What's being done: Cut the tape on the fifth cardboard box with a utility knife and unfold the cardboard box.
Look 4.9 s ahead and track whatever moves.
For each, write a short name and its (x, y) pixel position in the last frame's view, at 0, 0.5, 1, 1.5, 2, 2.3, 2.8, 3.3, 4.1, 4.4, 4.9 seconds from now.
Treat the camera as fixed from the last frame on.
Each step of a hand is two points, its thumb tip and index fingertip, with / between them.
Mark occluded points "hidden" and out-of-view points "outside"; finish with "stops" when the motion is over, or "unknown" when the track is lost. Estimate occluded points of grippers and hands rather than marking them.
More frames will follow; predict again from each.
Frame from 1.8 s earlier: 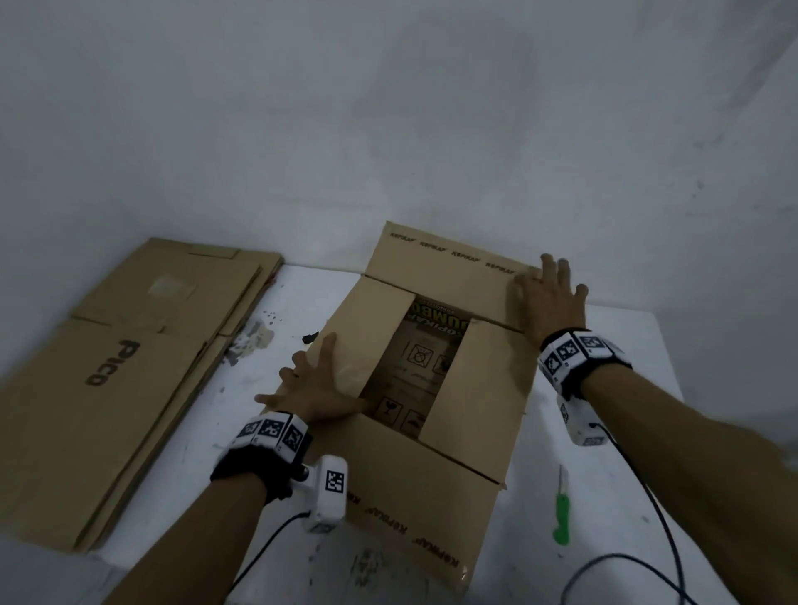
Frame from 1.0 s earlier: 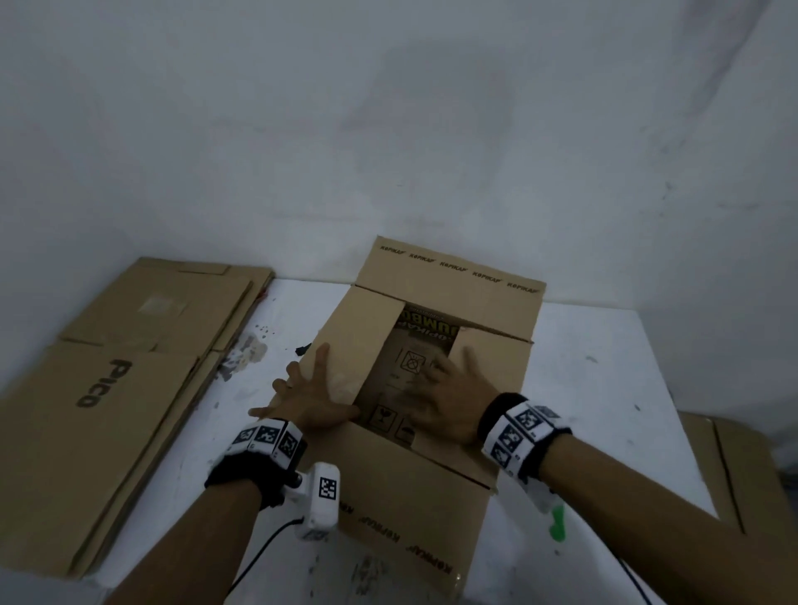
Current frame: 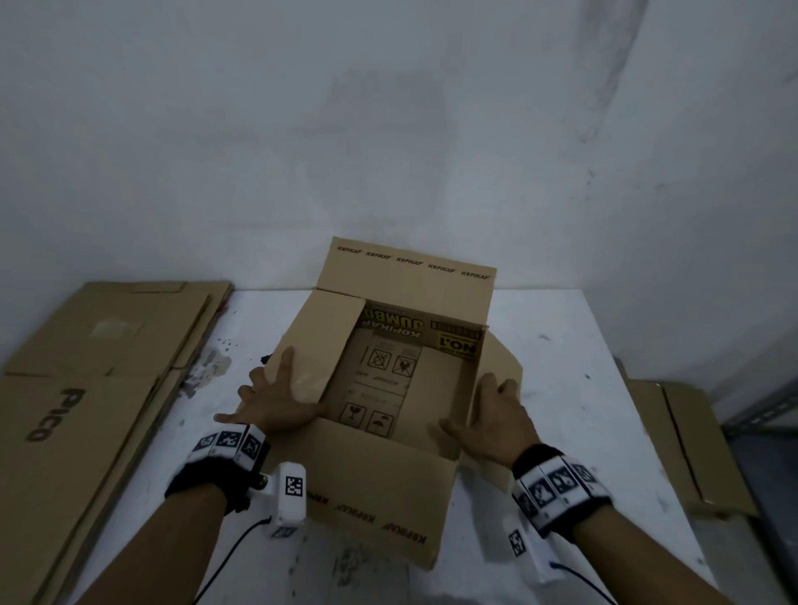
open cardboard box with Kopikap Jumbo print inside: (389, 393) (373, 388) (374, 392) (375, 387) (370, 377) (359, 365) (351, 318) (363, 379) (384, 394) (382, 400) (390, 407)
left hand: (329, 407)/(285, 347) (229, 347)/(216, 352) (252, 373)/(254, 369) (206, 376)/(208, 372) (200, 364)/(216, 361) (215, 343)/(244, 354) (162, 331)/(200, 343) (204, 334)/(216, 345) (326, 338)/(300, 330) (362, 370)/(309, 340) (379, 382)/(316, 340)
right hand: (437, 422)/(475, 398) (448, 425)/(477, 397) (449, 426)/(475, 397) (451, 493)/(441, 421) (456, 430)/(435, 417) (438, 359)/(434, 371) (474, 298)/(455, 313) (466, 381)/(439, 408) (464, 393)/(498, 392) (398, 409)/(425, 358) (438, 377)/(440, 359)

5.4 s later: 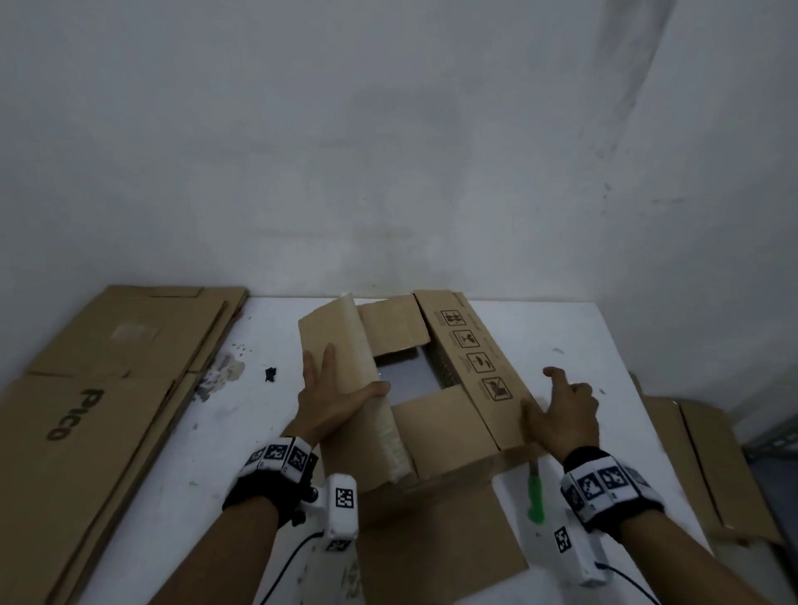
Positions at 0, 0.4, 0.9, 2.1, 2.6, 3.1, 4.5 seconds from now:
open cardboard box with Kopikap Jumbo print inside: (411, 412) (388, 413) (388, 415) (397, 430) (397, 414) (396, 404) (387, 396)
left hand: (389, 387)/(330, 345) (294, 380)/(315, 390) (269, 455)/(259, 424) (331, 376)/(306, 324) (301, 291)/(293, 329) (312, 303)/(295, 336) (250, 358)/(279, 352)
right hand: (527, 405)/(544, 375) (430, 423)/(435, 383) (412, 463)/(430, 390) (455, 535)/(467, 502) (455, 533)/(473, 499) (442, 490)/(458, 468) (437, 461)/(448, 445)

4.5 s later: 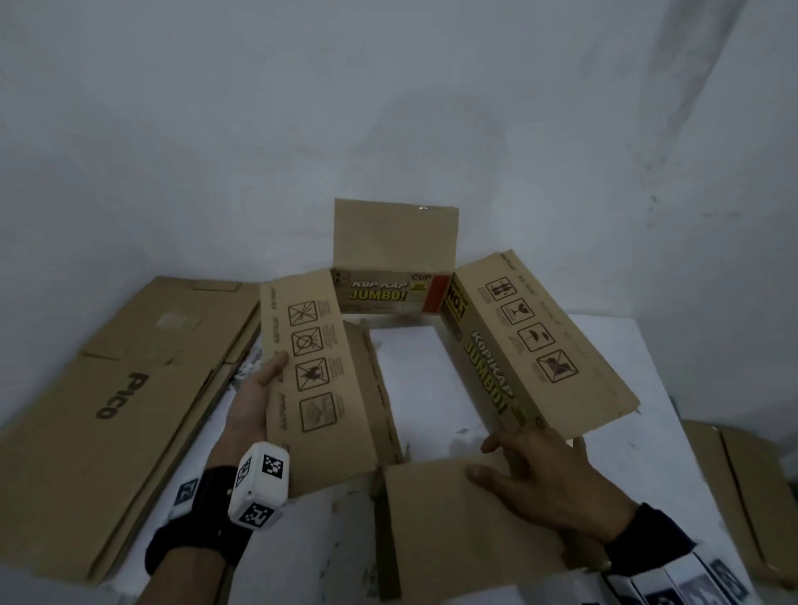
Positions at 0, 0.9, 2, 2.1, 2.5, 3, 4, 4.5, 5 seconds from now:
open cardboard box with Kopikap Jumbo print inside: (418, 399) (446, 357) (429, 328) (439, 313) (442, 316) (415, 347) (420, 367) (396, 388) (399, 409)
left hand: (288, 354)/(314, 349) (322, 269)/(351, 274) (264, 275)/(325, 278) (250, 264)/(317, 265) (297, 267)/(325, 254) (302, 313)/(312, 295) (319, 356)/(327, 334) (297, 307)/(309, 287) (374, 410)/(342, 347)
right hand: (468, 468)/(477, 453) (451, 334)/(444, 354) (503, 281)/(476, 285) (520, 258)/(491, 263) (528, 249)/(527, 289) (480, 298)/(472, 325) (479, 343)/(483, 360) (454, 373)/(452, 394) (460, 376)/(448, 400)

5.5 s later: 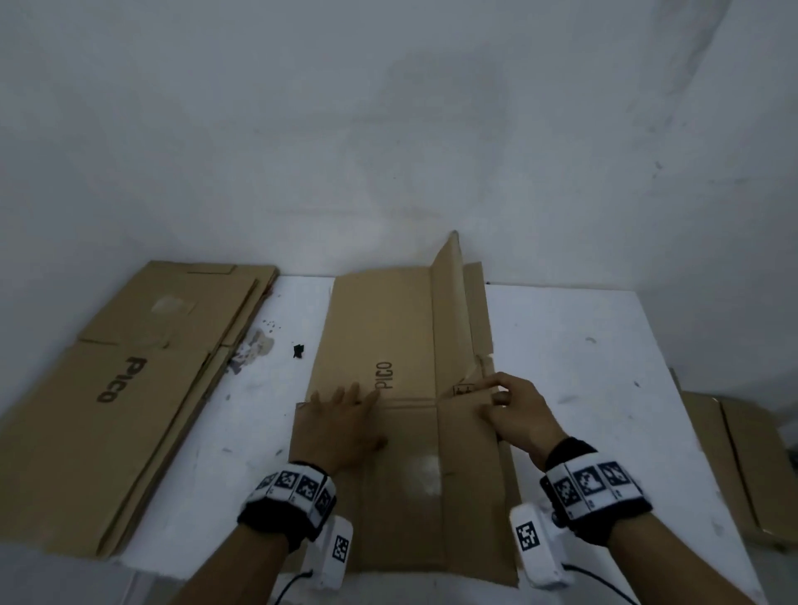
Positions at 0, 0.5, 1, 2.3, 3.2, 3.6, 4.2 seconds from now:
open cardboard box with Kopikap Jumbo print inside: (401, 412) (407, 420) (409, 419) (364, 356) (85, 369) (72, 400) (92, 381)
left hand: (386, 435)/(375, 386) (390, 455)/(367, 415) (392, 453)/(363, 412) (236, 282)/(103, 243) outside outside (3, 482)/outside
right hand: (487, 413)/(471, 394) (498, 443)/(497, 413) (471, 453)/(508, 422) (456, 267)/(426, 257) (100, 215)/(89, 214) (137, 351)/(144, 335) (161, 354)/(165, 335)

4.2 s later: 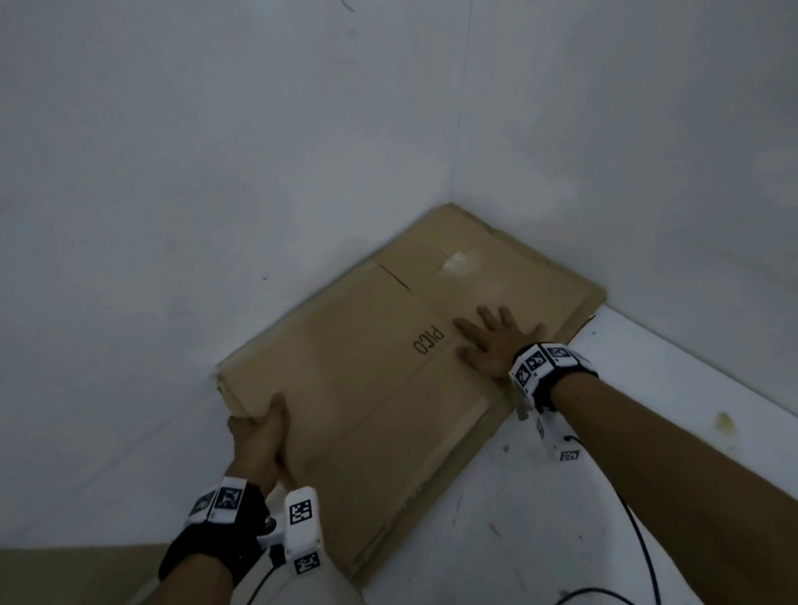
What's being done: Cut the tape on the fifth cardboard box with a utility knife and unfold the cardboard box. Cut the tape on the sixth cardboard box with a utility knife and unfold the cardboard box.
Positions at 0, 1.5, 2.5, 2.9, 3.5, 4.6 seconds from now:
open cardboard box with Kopikap Jumbo print inside: (399, 362) (501, 437) stops
left hand: (279, 397)/(248, 416) outside outside outside outside outside
right hand: (455, 349)/(456, 319) outside unknown

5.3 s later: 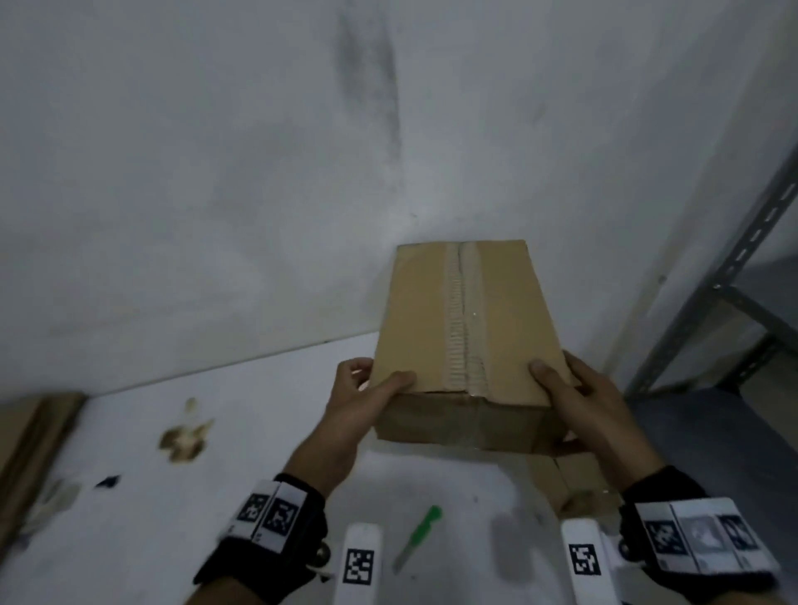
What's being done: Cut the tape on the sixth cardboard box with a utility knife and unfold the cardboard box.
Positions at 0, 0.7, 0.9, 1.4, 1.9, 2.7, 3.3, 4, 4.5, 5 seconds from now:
taped brown cardboard box: (469, 343) (277, 479) (283, 473) (277, 466) (294, 438) (219, 474) (242, 501) (267, 494) (280, 516) (292, 520)
green utility knife: (420, 534) (420, 534) (420, 534) (420, 534) (420, 534) (420, 534) (420, 534) (420, 534) (399, 471) (254, 434)
left hand: (414, 380)/(373, 362) (242, 599)/(188, 518) (253, 552)/(204, 488) (238, 512)/(204, 469) (244, 475)/(241, 448) (145, 534)/(186, 510) (140, 603)/(176, 591) (216, 494)/(197, 467) (224, 506)/(199, 480) (233, 476)/(212, 438)
right hand: (529, 357)/(535, 348) (344, 495)/(360, 478) (342, 476)/(368, 464) (322, 474)/(345, 462) (272, 444)/(325, 386) (245, 510)/(261, 472) (289, 567)/(326, 535) (427, 546)/(411, 512) (413, 498)/(417, 493) (254, 449)/(260, 434)

